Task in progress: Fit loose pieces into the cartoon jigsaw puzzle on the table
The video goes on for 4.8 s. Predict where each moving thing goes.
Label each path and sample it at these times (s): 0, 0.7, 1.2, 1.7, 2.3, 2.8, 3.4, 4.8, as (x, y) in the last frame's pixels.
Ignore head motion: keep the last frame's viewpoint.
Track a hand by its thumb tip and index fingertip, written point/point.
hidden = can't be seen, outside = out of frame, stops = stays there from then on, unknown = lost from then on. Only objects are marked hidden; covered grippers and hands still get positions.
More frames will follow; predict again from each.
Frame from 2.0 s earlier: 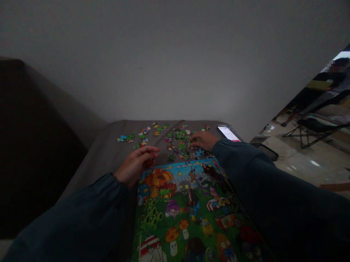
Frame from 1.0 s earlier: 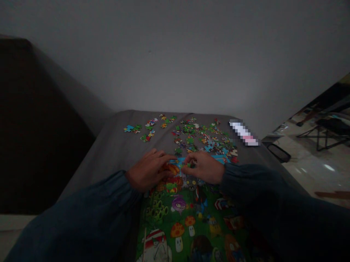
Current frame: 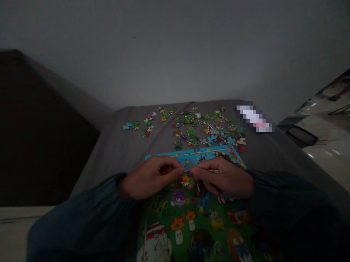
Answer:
yellow and orange petal puzzle piece: (186, 180) hidden hidden hidden hidden (186, 163) (184, 166) (182, 158)
left hand: (185, 172)/(183, 179) (177, 219)/(178, 222) (178, 218)/(179, 219) outside (253, 243)/(242, 236) (187, 166)/(189, 152) (191, 170)/(189, 159) (187, 164)/(182, 157)
right hand: (191, 171)/(188, 187) (196, 167)/(188, 177) (196, 171)/(190, 178) (211, 142)/(207, 149) (216, 144)/(208, 155) (201, 173)/(190, 156) (199, 177)/(192, 160) (199, 169)/(200, 169)

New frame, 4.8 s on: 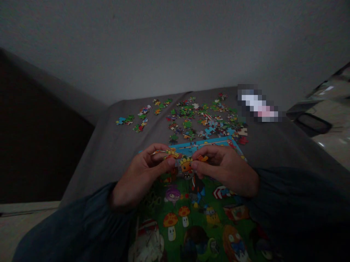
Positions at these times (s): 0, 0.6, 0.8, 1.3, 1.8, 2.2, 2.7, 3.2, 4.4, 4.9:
yellow and orange petal puzzle piece: (172, 154) (172, 159) (174, 165) (176, 155) (132, 132) (136, 132) (134, 131) (133, 131) (143, 133) (139, 127)
sunflower face puzzle piece: (186, 164) (188, 154) (187, 158) (172, 150) (126, 121) (128, 125) (122, 128) (123, 126) (141, 126) (138, 122)
blue and orange puzzle piece: (203, 158) (205, 152) (199, 157) (193, 157) (195, 159) (157, 160) (142, 161) (147, 157) stops
left hand: (177, 161)/(173, 152) (181, 163)/(180, 156) (187, 169)/(185, 161) (176, 154)/(175, 157) (135, 128)/(131, 130) (134, 126)/(132, 127) (133, 125)/(131, 127) (133, 124)/(132, 127) (145, 129)/(141, 130) (138, 128)/(137, 124)
right hand: (191, 165)/(192, 164) (191, 158)/(194, 154) (189, 167)/(191, 157) (195, 155)/(190, 153) (195, 163)/(195, 159) (157, 164)/(153, 162) (143, 164)/(144, 159) (140, 153)/(145, 150) (182, 185)/(172, 163) (207, 118)/(202, 114)

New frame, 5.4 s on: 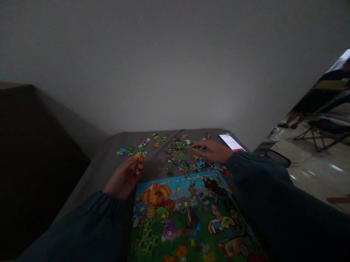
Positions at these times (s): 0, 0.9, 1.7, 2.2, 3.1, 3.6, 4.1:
yellow and orange petal puzzle piece: (139, 158) (127, 161) (129, 162) (133, 160) (153, 171) (167, 180) hidden
sunflower face puzzle piece: (138, 162) (125, 177) (130, 179) (131, 180) (167, 224) stops
orange and green puzzle piece: (156, 145) (156, 145) (156, 137) (168, 136) (175, 157) (185, 181) (197, 190)
green and yellow puzzle piece: (155, 137) (155, 137) (157, 135) (167, 137) (171, 178) (179, 180) hidden
left hand: (136, 160)/(139, 159) (126, 158)/(127, 158) (131, 158)/(130, 158) (134, 160)/(133, 156) (168, 174)/(174, 177) (174, 180)/(173, 179) (166, 176)/(155, 194)
right hand: (196, 151)/(191, 147) (158, 142)/(159, 137) (153, 137)/(154, 134) (165, 137)/(166, 135) (174, 175)/(170, 179) (187, 176)/(180, 180) (202, 194)/(192, 186)

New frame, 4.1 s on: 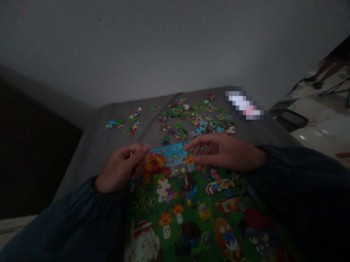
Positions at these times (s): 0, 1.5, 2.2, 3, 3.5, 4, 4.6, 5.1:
sunflower face puzzle piece: (164, 190) (160, 170) (160, 170) (167, 169) (168, 168) (169, 169) stops
orange and green puzzle piece: (190, 158) (164, 222) (163, 221) (162, 224) (163, 222) stops
left hand: (151, 146)/(141, 166) (165, 174)/(161, 176) (166, 174)/(162, 176) (165, 165)/(164, 172) stops
right hand: (195, 163)/(184, 154) (174, 258)/(168, 237) (173, 229)/(169, 228) (170, 252)/(169, 231) (174, 233)/(169, 229) (170, 226)/(166, 228) (173, 233)/(172, 234) (176, 247)/(170, 236)

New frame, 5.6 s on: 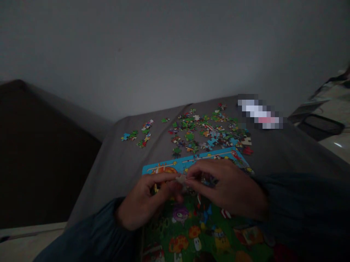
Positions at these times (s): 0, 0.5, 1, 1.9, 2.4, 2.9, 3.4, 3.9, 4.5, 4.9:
yellow and orange petal puzzle piece: (157, 188) (160, 189) (165, 180) (172, 167) (171, 165) (169, 163) (171, 164) (174, 165) (178, 172) (176, 171)
sunflower face puzzle piece: (182, 180) (182, 186) (179, 168) (189, 164) (190, 163) (190, 176) (193, 183) hidden hidden hidden
green and yellow puzzle piece: hidden hidden hidden hidden hidden hidden hidden (193, 172) (190, 166) (193, 162)
left hand: (178, 181)/(187, 180) (185, 187)/(191, 187) (174, 169)/(179, 174) (177, 169)/(174, 172) (172, 166)/(173, 174) (171, 163)/(172, 172) unknown
right hand: (188, 182)/(187, 183) (193, 198)/(185, 195) (180, 194)/(184, 183) (189, 168)/(197, 168) (191, 164)/(192, 160) (188, 172)/(189, 174) (186, 166)/(180, 178) (190, 164)/(195, 174) (192, 158)/(190, 162) (194, 157)/(186, 158)

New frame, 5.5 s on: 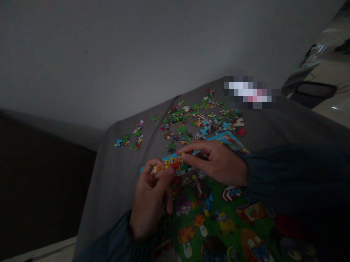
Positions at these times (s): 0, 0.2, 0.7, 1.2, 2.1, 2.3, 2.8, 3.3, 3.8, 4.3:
yellow and orange petal puzzle piece: (163, 167) (162, 169) (162, 166) (159, 165) (164, 171) (167, 172) hidden hidden hidden (157, 175)
sunflower face puzzle piece: (176, 164) (174, 165) (171, 166) (170, 164) (177, 171) (177, 172) (182, 174) (181, 169) (180, 166) (175, 174)
green and yellow puzzle piece: (181, 157) (182, 159) (179, 171) (180, 167) (181, 160) (180, 165) (184, 155) (182, 158) (180, 157) (182, 160)
left hand: (173, 167)/(165, 169) (178, 169)/(166, 169) (171, 164)/(169, 166) (166, 163)/(164, 166) (178, 169)/(170, 170) (181, 171)/(176, 169) (177, 170)/(182, 168) (178, 170)/(180, 162) (175, 170)/(177, 178) (169, 167)/(168, 176)
right hand: (183, 157)/(176, 157) (182, 161)/(177, 161) (179, 169)/(175, 165) (182, 163)/(180, 161) (182, 161)/(178, 157) (182, 166)/(176, 161) (187, 150)/(178, 153) (184, 166)/(176, 137) (183, 161)/(173, 153) (185, 165)/(174, 156)

